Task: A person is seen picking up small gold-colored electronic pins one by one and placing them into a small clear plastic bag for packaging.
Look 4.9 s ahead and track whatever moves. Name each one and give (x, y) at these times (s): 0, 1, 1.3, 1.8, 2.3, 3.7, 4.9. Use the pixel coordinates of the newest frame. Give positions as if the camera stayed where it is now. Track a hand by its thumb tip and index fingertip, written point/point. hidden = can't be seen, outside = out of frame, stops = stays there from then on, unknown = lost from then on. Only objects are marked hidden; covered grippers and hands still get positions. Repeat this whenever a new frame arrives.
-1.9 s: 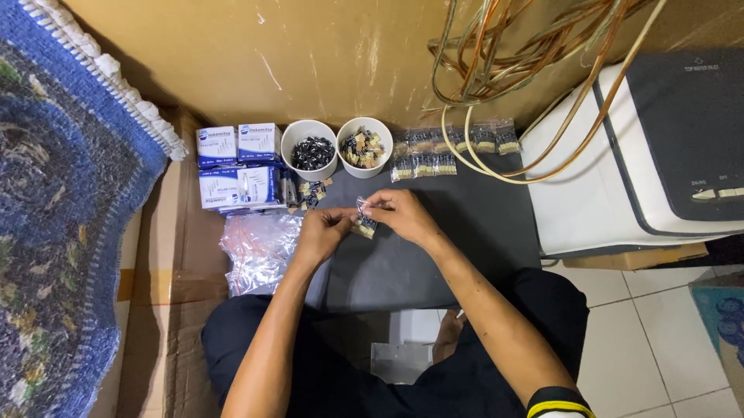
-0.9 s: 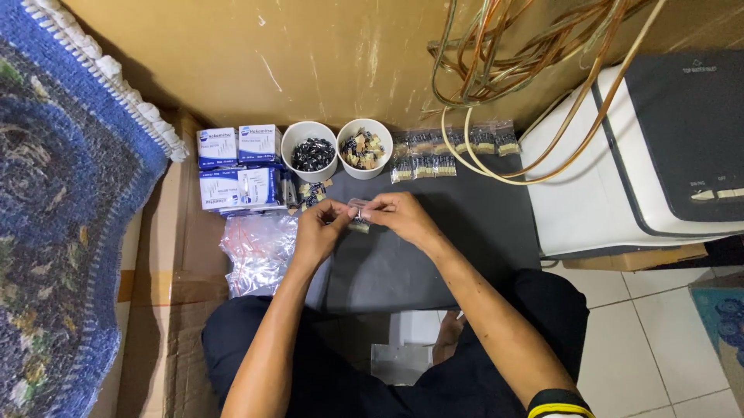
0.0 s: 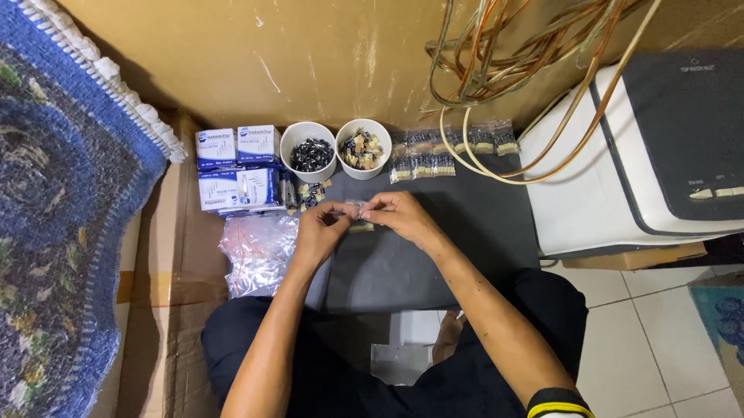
small clear bag of gold pins: (360, 217) (361, 211) (361, 213) (366, 217) (365, 218) (361, 216) (477, 167)
right hand: (364, 218)/(362, 211) (369, 204)/(367, 197) (366, 212)/(364, 204) (364, 213)/(363, 207) (361, 212)/(360, 202) (359, 223)/(356, 205) (469, 162)/(486, 154)

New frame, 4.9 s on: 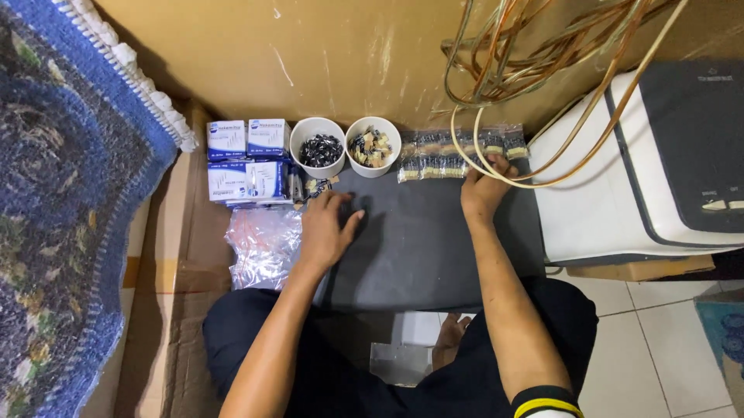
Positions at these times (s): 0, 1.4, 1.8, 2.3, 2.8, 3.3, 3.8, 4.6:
small clear bag of gold pins: (484, 170) (467, 168) stops
left hand: (361, 212)/(351, 200) (353, 260)/(329, 211) (345, 259)/(313, 218) (341, 258)/(309, 219) (337, 256)/(305, 217) (348, 253)/(330, 215) (361, 249)/(332, 211) (362, 230)/(353, 208)
right hand: (476, 165)/(493, 158) (336, 205)/(322, 193) (329, 208)/(318, 197) (336, 204)/(323, 198) (336, 213)/(320, 201) (369, 227)/(355, 209) (360, 237)/(358, 209) (366, 233)/(360, 206)

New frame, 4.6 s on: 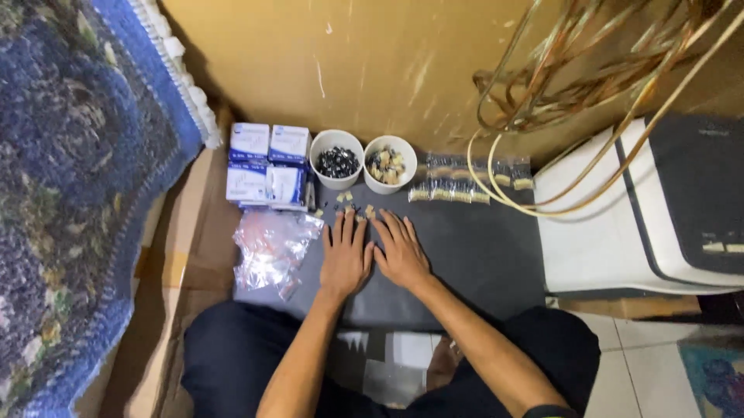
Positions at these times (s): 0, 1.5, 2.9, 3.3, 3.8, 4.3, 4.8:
left hand: (372, 243)/(365, 220) (369, 240)/(347, 211) (366, 240)/(354, 212) (365, 241)/(351, 211) (365, 241)/(357, 212) stops
right hand: (375, 246)/(373, 219) (372, 237)/(367, 214) (373, 237)/(367, 217) (366, 228)/(352, 203) (405, 219)/(387, 208) (363, 219)/(349, 203) (349, 213)/(335, 200)

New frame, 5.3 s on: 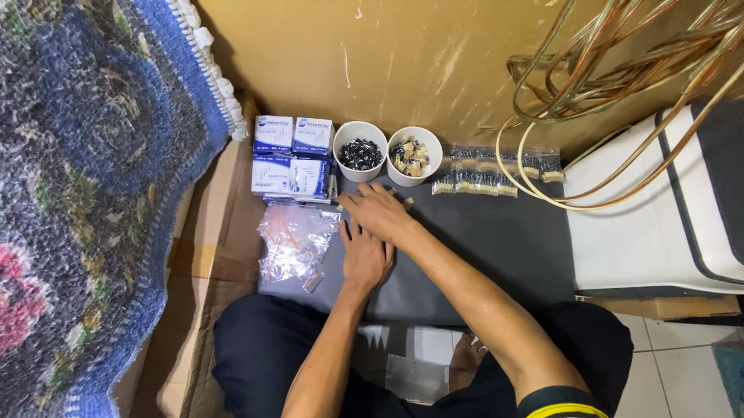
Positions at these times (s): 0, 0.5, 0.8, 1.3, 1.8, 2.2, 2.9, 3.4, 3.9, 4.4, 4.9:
gold and black electronic pin: hidden hidden hidden (422, 216) (421, 214) (419, 214) (413, 228) stops
right hand: (354, 209)/(342, 200) (391, 213)/(380, 201) (406, 217)/(395, 202) (447, 233)/(429, 213) (422, 217)/(424, 211) (423, 217)/(421, 214) (426, 216)/(425, 210) (428, 212)/(423, 209) (395, 200)/(395, 196) (396, 203)/(396, 200) (437, 227)/(421, 216)

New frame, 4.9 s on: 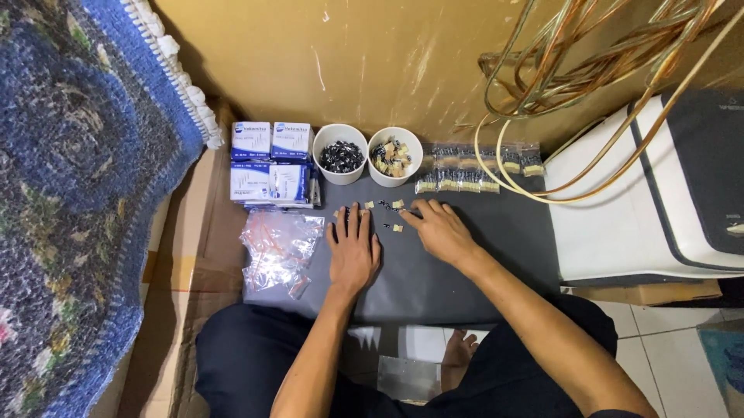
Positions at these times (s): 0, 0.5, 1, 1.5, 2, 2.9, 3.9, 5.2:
gold and black electronic pin: (370, 204) (370, 204) (370, 204) (370, 204) (370, 204) (370, 204) (382, 199) (383, 198)
gold and black electronic pin: (403, 211) (406, 212) (408, 212) (410, 212) (411, 211) (421, 207) stops
right hand: (421, 226)/(404, 216) (415, 224)/(400, 208) (417, 223)/(402, 208) (423, 216)/(415, 210) (435, 218)/(421, 213) (426, 242)/(402, 228) (398, 228)/(389, 201) (384, 234)/(368, 213)

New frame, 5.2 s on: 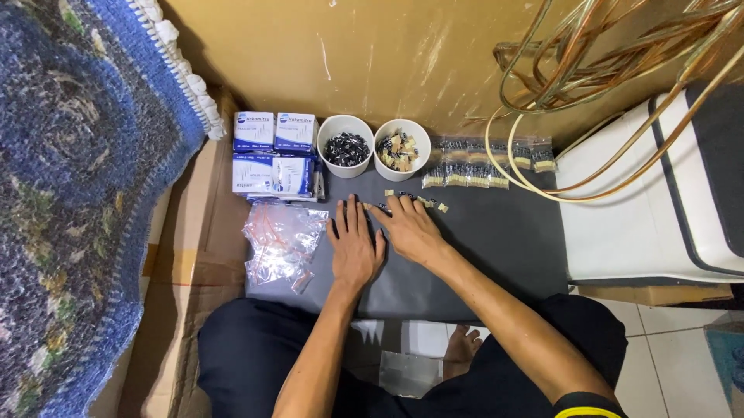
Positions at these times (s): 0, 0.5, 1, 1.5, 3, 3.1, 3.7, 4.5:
gold and black electronic pin: (443, 208) (443, 208) (443, 208) (443, 208) (443, 208) (443, 208) (443, 208) (428, 205)
gold and black electronic pin: (369, 207) (373, 207) hidden hidden (387, 216) stops
right hand: (388, 230)/(373, 208) (392, 220)/(380, 210) (382, 220)/(367, 203) (382, 220)/(365, 201) (386, 219)/(390, 215) (382, 218)/(384, 210) (368, 198)/(372, 199) (451, 230)/(439, 209)

